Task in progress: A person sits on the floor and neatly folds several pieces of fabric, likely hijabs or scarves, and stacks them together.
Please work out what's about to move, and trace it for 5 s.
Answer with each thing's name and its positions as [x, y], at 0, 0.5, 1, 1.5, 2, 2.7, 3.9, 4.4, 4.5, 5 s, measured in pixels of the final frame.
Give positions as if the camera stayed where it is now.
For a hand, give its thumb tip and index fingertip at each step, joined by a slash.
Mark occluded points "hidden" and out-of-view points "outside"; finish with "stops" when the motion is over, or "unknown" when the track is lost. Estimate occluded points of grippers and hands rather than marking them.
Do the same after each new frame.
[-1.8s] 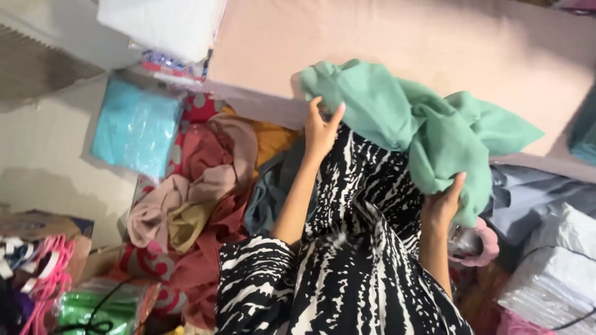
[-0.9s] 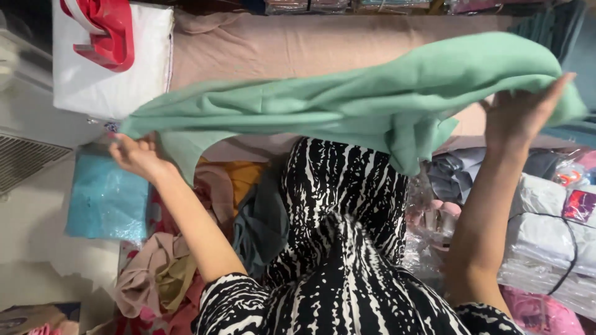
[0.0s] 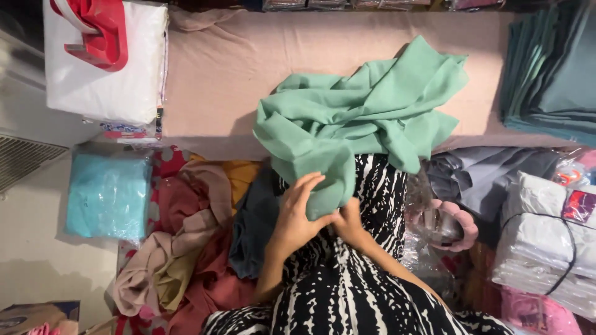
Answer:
mint green scarf: [354, 121] [368, 123] [359, 128] [360, 117] [356, 126] [350, 148] [357, 116] [363, 129] [364, 137] [348, 131]
left hand: [340, 216]/[325, 175] [268, 175]/[277, 180] [238, 175]/[240, 188] [329, 182]/[328, 185] [196, 196]/[193, 181] [107, 224]/[113, 212] outside [20, 211]/[16, 197] [20, 221]/[8, 207] [271, 79]/[264, 64]
right hand: [321, 206]/[323, 199] [364, 189]/[366, 175] [415, 154]/[414, 151] [343, 177]/[343, 164] [453, 142]/[456, 137] [378, 197]/[393, 181] unknown

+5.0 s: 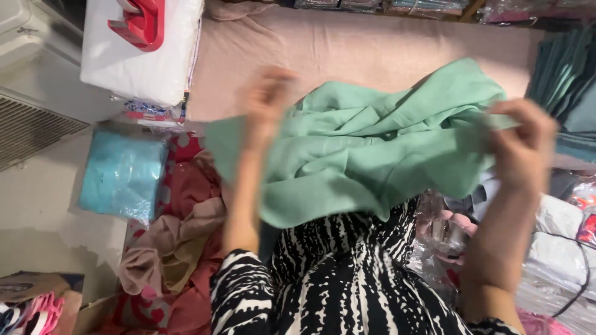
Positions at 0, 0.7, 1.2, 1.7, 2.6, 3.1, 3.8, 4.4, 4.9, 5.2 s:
mint green scarf: [363, 144] [380, 130] [377, 125] [378, 128] [378, 127] [368, 134] [393, 127] [410, 127] [395, 140] [381, 140]
left hand: [292, 87]/[288, 72] [370, 137]/[374, 136] [382, 146]/[384, 146] [374, 146]/[378, 148] [389, 174]/[376, 153] [398, 198]/[394, 186] [359, 189]/[369, 164] [300, 191]/[280, 179] [256, 204]/[251, 201] [263, 162]/[261, 152]
right hand: [488, 126]/[493, 112] [405, 140]/[390, 134] [394, 148]/[392, 150] [396, 153]/[394, 152] [379, 178]/[381, 169] [401, 139]/[407, 138] [509, 36]/[517, 39] [572, 18]/[572, 12] [518, 45]/[522, 42] [434, 108]/[440, 106]

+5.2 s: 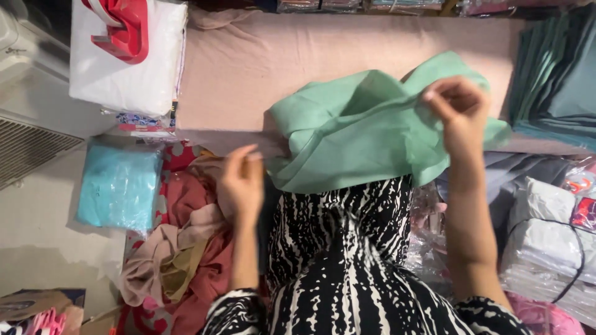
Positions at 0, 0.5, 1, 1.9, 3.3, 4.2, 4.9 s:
mint green scarf: [372, 128] [389, 123] [377, 130] [368, 144] [354, 126] [359, 132] [342, 133]
left hand: [257, 157]/[255, 147] [357, 151]/[358, 149] [261, 194]/[272, 186] [206, 215]/[217, 208] [43, 215]/[58, 204] [332, 139]/[343, 123] [241, 107]/[243, 110]
right hand: [424, 93]/[430, 90] [363, 152]/[363, 148] [324, 164]/[330, 167] [314, 141]/[314, 132] [492, 12]/[486, 12] [368, 128]/[363, 100] [437, 94]/[438, 95]

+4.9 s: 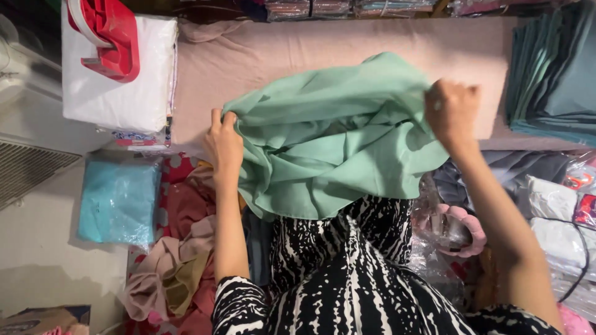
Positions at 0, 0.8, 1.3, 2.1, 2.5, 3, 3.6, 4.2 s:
mint green scarf: [335, 140] [344, 141] [351, 137] [341, 146] [317, 142] [333, 144] [351, 148] [350, 151]
left hand: [230, 120]/[233, 123] [257, 179]/[264, 182] [283, 206]/[295, 204] [220, 219]/[226, 212] [193, 199]/[204, 201] [212, 157]/[227, 159] [370, 156]/[371, 158] [380, 175]/[379, 180]
right hand: [430, 94]/[431, 95] [410, 177]/[410, 173] [413, 188]/[434, 182] [489, 144]/[482, 119] [355, 87]/[357, 68] [402, 186]/[392, 170] [412, 209]/[394, 192] [399, 181]/[390, 180]

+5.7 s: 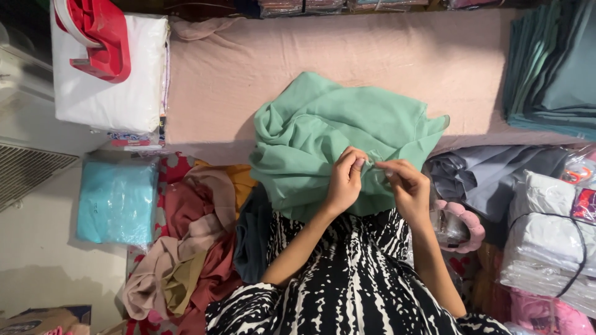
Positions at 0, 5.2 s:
mint green scarf: [343, 144] [322, 87]
left hand: [360, 155]/[368, 165] outside

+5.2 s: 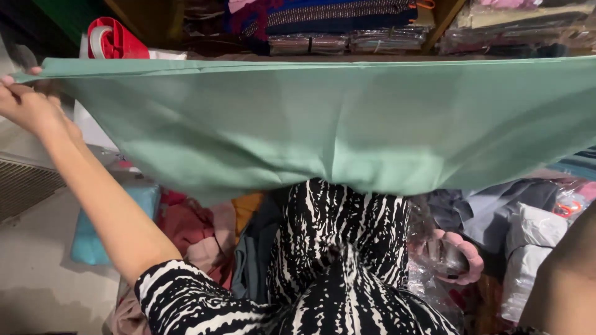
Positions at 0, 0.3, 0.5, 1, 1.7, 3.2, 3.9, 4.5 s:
mint green scarf: [326, 121] [337, 128] [338, 130] [342, 139] [343, 145] [343, 148] [347, 156] [351, 155]
left hand: [7, 79]/[16, 75] [109, 138]/[116, 144] [182, 177]/[184, 175] [314, 197]/[317, 196] [352, 203]/[353, 201] [333, 174]/[337, 176] [344, 100]/[336, 86] [297, 60]/[304, 53]

